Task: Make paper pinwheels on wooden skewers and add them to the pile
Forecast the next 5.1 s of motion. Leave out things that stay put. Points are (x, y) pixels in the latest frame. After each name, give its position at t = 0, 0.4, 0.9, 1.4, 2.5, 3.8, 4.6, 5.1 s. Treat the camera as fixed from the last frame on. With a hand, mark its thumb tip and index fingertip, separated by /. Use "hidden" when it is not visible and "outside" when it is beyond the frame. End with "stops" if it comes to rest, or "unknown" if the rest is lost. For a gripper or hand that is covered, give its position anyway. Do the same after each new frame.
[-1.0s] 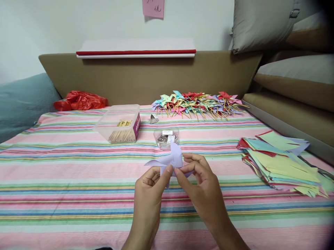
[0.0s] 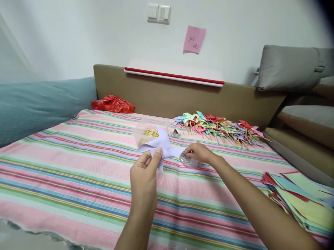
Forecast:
lavender paper pinwheel: (162, 148) (164, 149) (159, 149) (183, 150) (200, 158) (223, 170) (227, 172) (229, 172)
left hand: (162, 147)/(162, 150) (165, 150)/(164, 157) (160, 150)/(160, 156) (186, 152)/(184, 159) (202, 158)/(199, 164) (226, 174)/(223, 180) (229, 176)/(224, 183) (231, 178)/(228, 189)
right hand: (183, 152)/(184, 151) (180, 157)/(181, 155) (178, 157)/(179, 154) (210, 184)/(207, 189) (220, 200)/(208, 188) (230, 178)/(226, 178) (236, 180)/(230, 182) (236, 179)/(231, 181)

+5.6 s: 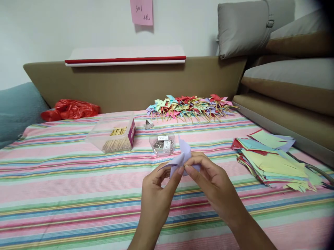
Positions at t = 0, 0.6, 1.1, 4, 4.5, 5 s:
lavender paper pinwheel: (183, 160) (185, 161) (183, 166) hidden hidden (211, 167)
left hand: (185, 167)/(185, 171) (184, 168)/(185, 170) (181, 169)/(182, 167) (119, 135)/(116, 134) (118, 123)/(115, 122) (168, 147)/(166, 153)
right hand: (187, 166)/(186, 170) (187, 165)/(181, 157) (188, 166)/(186, 168) unknown

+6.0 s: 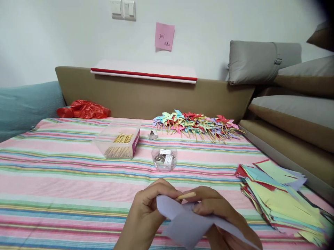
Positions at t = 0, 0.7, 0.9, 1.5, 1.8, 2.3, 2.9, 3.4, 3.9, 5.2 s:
lavender paper pinwheel: (192, 223) (185, 222) (185, 221) (189, 195) (189, 189) (191, 181) (184, 172) (165, 157) (167, 156) (151, 167)
silver thumbtack: hidden hidden hidden hidden hidden hidden (185, 171) (165, 156) (167, 156) (151, 167)
wooden skewer: (180, 198) (182, 202) (182, 203) (181, 198) (180, 197) (179, 194) (171, 199) (167, 183) (171, 183) (161, 191)
left hand: (183, 208)/(181, 200) (178, 207)/(179, 205) (179, 205)/(179, 206) (180, 199)/(179, 207) (182, 196)/(183, 201) (182, 192)/(184, 200) (177, 191)/(179, 199) (169, 180)/(169, 183) (161, 173)/(159, 180) (156, 170)/(158, 171)
right hand: (204, 220)/(197, 214) (205, 217)/(196, 214) (198, 215)/(194, 213) (198, 195)/(193, 196) (197, 190)/(194, 179) (195, 182)/(187, 183) (201, 178)/(189, 176) (167, 197)/(164, 214) (171, 196)/(169, 212) (164, 206)/(168, 227)

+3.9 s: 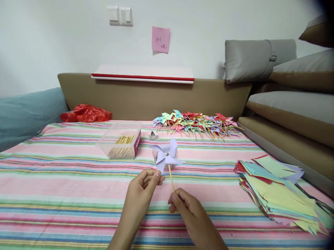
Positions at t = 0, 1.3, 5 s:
lavender paper pinwheel: (167, 155) (153, 166) hidden
silver thumbtack: (167, 154) (152, 166) hidden
wooden skewer: (171, 179) (162, 187) hidden
pale green slit paper square: (276, 167) (276, 167) (265, 158)
left hand: (161, 170)/(160, 177) (156, 168)/(158, 168) unknown
right hand: (171, 191)/(170, 207) (166, 200)/(170, 219) (263, 157)/(266, 155)

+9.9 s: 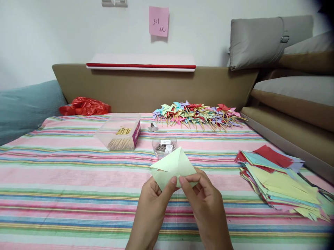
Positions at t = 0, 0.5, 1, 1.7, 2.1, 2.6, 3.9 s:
pale green slit paper square: (174, 170) (173, 171) (184, 190) (190, 180) (194, 175) (185, 177) (187, 176)
left hand: (179, 175)/(180, 162) (178, 174)/(179, 166) (184, 190)/(176, 162) (186, 186)/(186, 178) (190, 188)/(186, 182) (185, 182)/(184, 189) (180, 180)/(187, 182)
right hand: (182, 177)/(182, 185) (187, 176)/(193, 174) (185, 190)/(182, 186) (194, 182)/(190, 170) (196, 177)/(194, 164) (189, 180)/(186, 172) (190, 178)/(187, 168)

